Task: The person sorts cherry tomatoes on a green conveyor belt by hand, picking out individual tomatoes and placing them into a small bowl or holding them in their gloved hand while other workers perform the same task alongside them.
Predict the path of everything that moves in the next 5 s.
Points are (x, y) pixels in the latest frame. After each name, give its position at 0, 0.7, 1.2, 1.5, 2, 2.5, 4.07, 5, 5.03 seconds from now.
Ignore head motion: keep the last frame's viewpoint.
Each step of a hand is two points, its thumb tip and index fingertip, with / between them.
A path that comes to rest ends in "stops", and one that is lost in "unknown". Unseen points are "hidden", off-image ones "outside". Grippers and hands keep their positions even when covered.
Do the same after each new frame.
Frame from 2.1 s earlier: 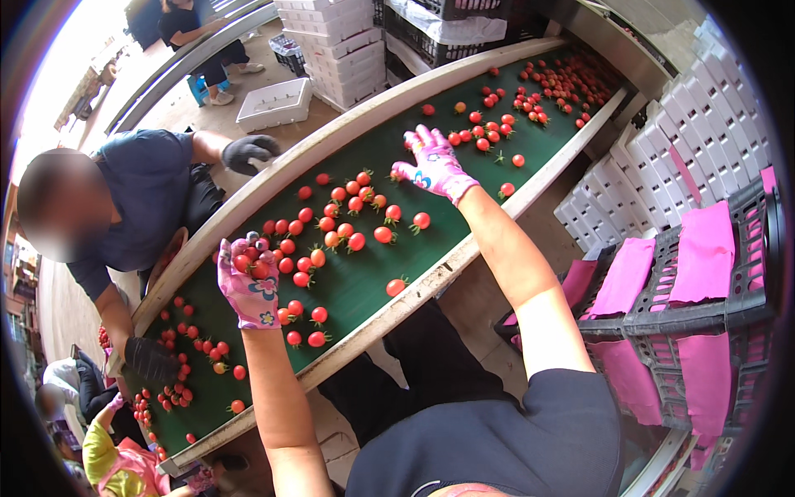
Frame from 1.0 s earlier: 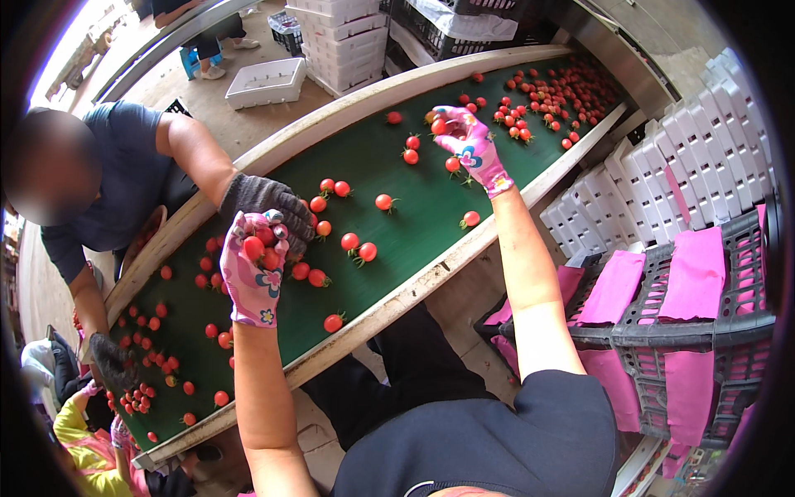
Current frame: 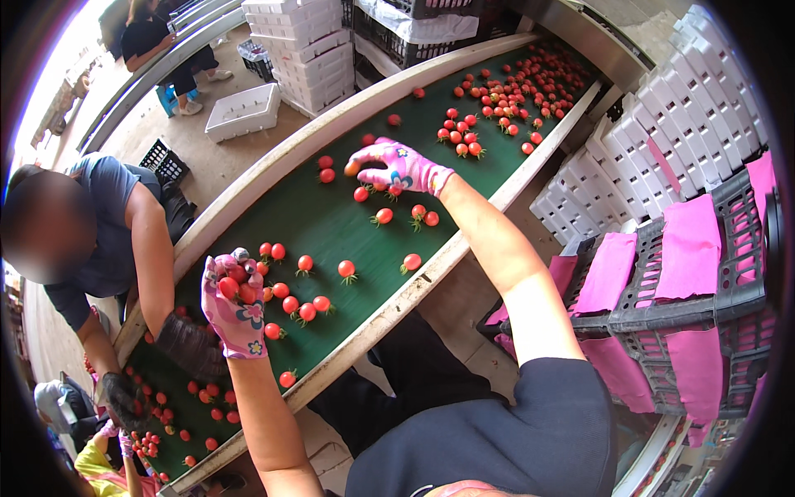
handful of cherry tomatoes: (238, 285) (245, 278) (270, 250) (215, 272) (125, 294) (140, 263) hidden hidden hidden
left hand: (207, 261)/(229, 265) (220, 255)/(237, 258) (245, 232)/(263, 215) (177, 268)/(186, 244) (105, 307)/(111, 283) (130, 284)/(141, 281) (437, 217)/(431, 192) (416, 136)/(408, 133) (418, 136)/(410, 131)
right hand: (363, 175)/(360, 159) (409, 144)/(410, 136) (279, 258)/(254, 228) (306, 208)/(290, 177) (334, 187)/(314, 163) (365, 169)/(351, 143) (405, 160)/(380, 135) (460, 100)/(453, 89) (457, 101)/(450, 88)

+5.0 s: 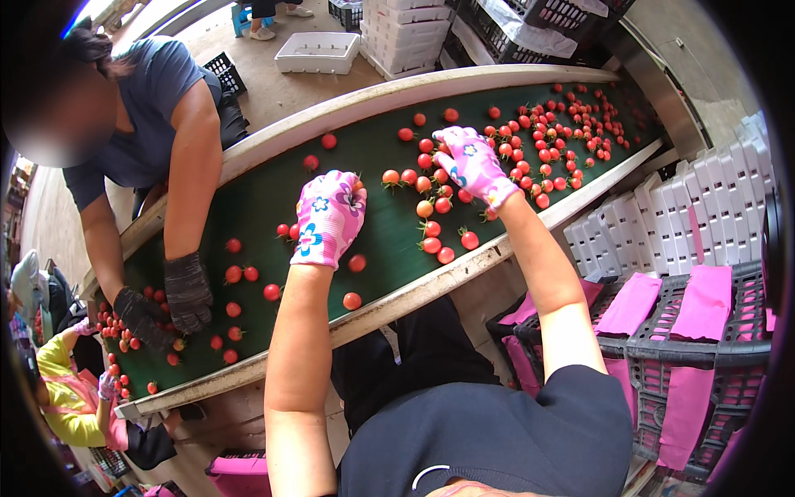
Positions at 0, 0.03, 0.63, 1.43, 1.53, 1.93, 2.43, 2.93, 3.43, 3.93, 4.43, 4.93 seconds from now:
handful of cherry tomatoes: hidden hidden hidden hidden hidden hidden hidden hidden (470, 125) (494, 126) (497, 128) (503, 140)
left hand: (362, 191)/(356, 183) (364, 190)/(358, 182) (398, 174)/(391, 162) (421, 162)/(405, 127) (455, 176)/(446, 136) (436, 163)/(413, 134) (466, 152)/(461, 133) (489, 117)/(495, 129) (453, 96)/(471, 103) (478, 98)/(492, 107) (484, 100)/(496, 109) (500, 107)/(509, 118)
right hand: (437, 154)/(436, 137) (435, 153)/(434, 134) (422, 158)/(417, 147) (492, 157)/(499, 135) (482, 159)/(491, 132) (513, 223)/(503, 194) (543, 142)/(542, 133) (526, 108)/(515, 102) (512, 198)/(502, 168) (517, 173)/(507, 140) (560, 142)/(560, 130) (538, 116)/(540, 105)

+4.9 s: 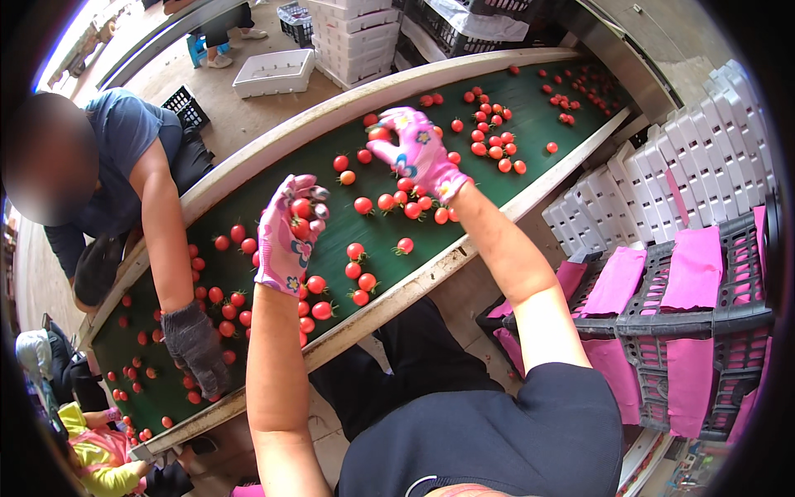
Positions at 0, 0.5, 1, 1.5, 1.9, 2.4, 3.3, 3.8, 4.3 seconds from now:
handful of cherry tomatoes: (302, 217) (283, 208) (275, 211) (273, 209) (278, 208) (275, 207) (304, 201) (321, 205) (193, 223)
red cherry tomato: hidden hidden (388, 114) (463, 177) hidden hidden hidden hidden hidden
left hand: (287, 179)/(309, 182) (259, 178)/(286, 174) (243, 180)/(268, 186) (244, 182)/(268, 187) (249, 183)/(269, 189) (249, 180)/(270, 179) (287, 180)/(309, 174) (309, 169)/(332, 172) (154, 229)/(168, 210)
right hand: (373, 148)/(378, 131) (359, 213)/(355, 185) (391, 120)/(383, 107) (465, 195)/(454, 169) (452, 285)/(454, 260) (429, 186)/(428, 171) (367, 150)/(361, 134) (320, 193)/(300, 171) (323, 215)/(297, 190)

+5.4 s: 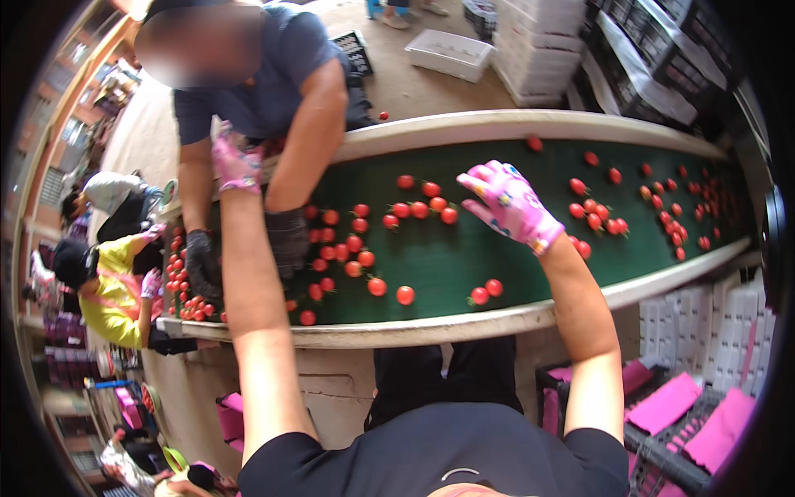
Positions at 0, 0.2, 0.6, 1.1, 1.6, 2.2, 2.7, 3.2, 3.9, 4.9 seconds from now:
handful of cherry tomatoes: hidden hidden hidden hidden hidden (509, 190) (511, 177) (516, 177) (522, 194) (526, 197)
left hand: (226, 122)/(235, 115) (273, 135)/(263, 117) (411, 208)/(417, 170) (529, 223)/(525, 196) (519, 212)/(529, 180) (488, 157)/(517, 162) (500, 147)/(523, 153) (505, 143)/(530, 156) (513, 146)/(536, 174) (516, 153)/(538, 170)
right hand: (474, 202)/(471, 180) (500, 184)/(507, 157) (497, 212)/(499, 174) (560, 253)/(552, 219) (574, 183)/(575, 162) (514, 198)/(509, 173) (585, 223)/(602, 197) (613, 255)/(629, 237) (599, 230)/(605, 204) (602, 218)/(601, 201)

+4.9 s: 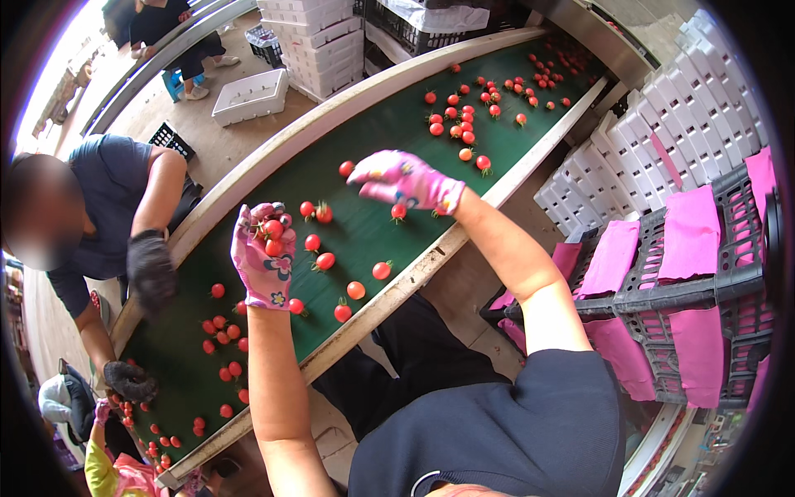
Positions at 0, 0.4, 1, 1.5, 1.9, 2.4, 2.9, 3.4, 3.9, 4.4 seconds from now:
handful of cherry tomatoes: (272, 236) (275, 233) (278, 235) (268, 233) (284, 235) (320, 247) (296, 241) (276, 235) (272, 231) (276, 227)
left hand: (240, 211)/(266, 208) (247, 206)/(271, 206) (248, 206)/(273, 206) (238, 207)/(263, 204) (260, 203)/(282, 205) (308, 205)/(332, 215) (259, 205)/(304, 191) (246, 211)/(267, 199) (249, 208)/(269, 196) (242, 204)/(272, 189)
right hand: (368, 188)/(357, 175) (442, 124)/(433, 111) (485, 232)/(477, 235) (501, 153)/(499, 141) (425, 152)/(420, 139) (380, 181)/(373, 169) (320, 220)/(313, 185) (367, 184)/(364, 163) (361, 284)/(354, 262) (349, 323)/(339, 320)

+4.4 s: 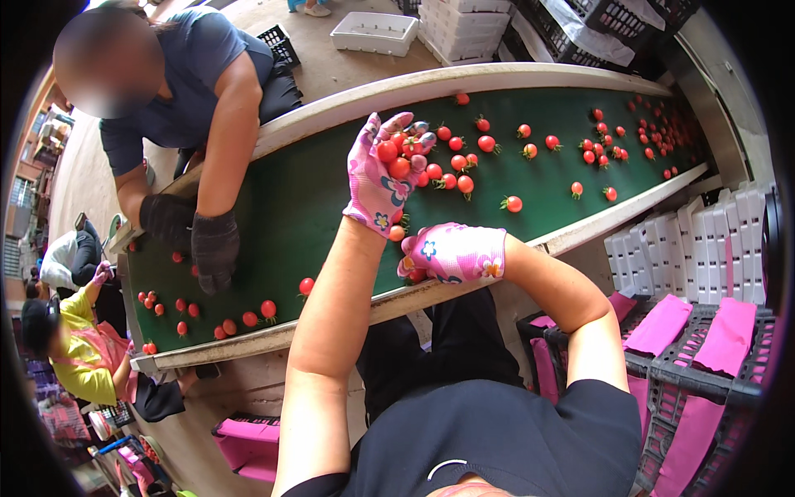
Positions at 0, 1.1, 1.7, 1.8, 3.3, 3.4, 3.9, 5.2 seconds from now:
handful of cherry tomatoes: (397, 154) (400, 134) (195, 121) (194, 120) hidden hidden hidden hidden
red cherry tomato: hidden hidden hidden hidden (550, 111) (550, 111) (492, 141) (490, 139)
left hand: (372, 116)/(408, 116) (391, 107)/(412, 100) (156, 119)/(175, 95) (151, 121)/(169, 100) (357, 123)/(348, 96) (388, 126)/(381, 102) (494, 115)/(508, 123) (494, 113)/(508, 119)
right hand: (426, 279)/(416, 273) (394, 149)/(392, 101) (391, 177)/(387, 109) (390, 178)/(384, 112) (546, 113)/(557, 112) (541, 118)/(548, 114) (556, 132)/(571, 103) (613, 228)/(609, 228)

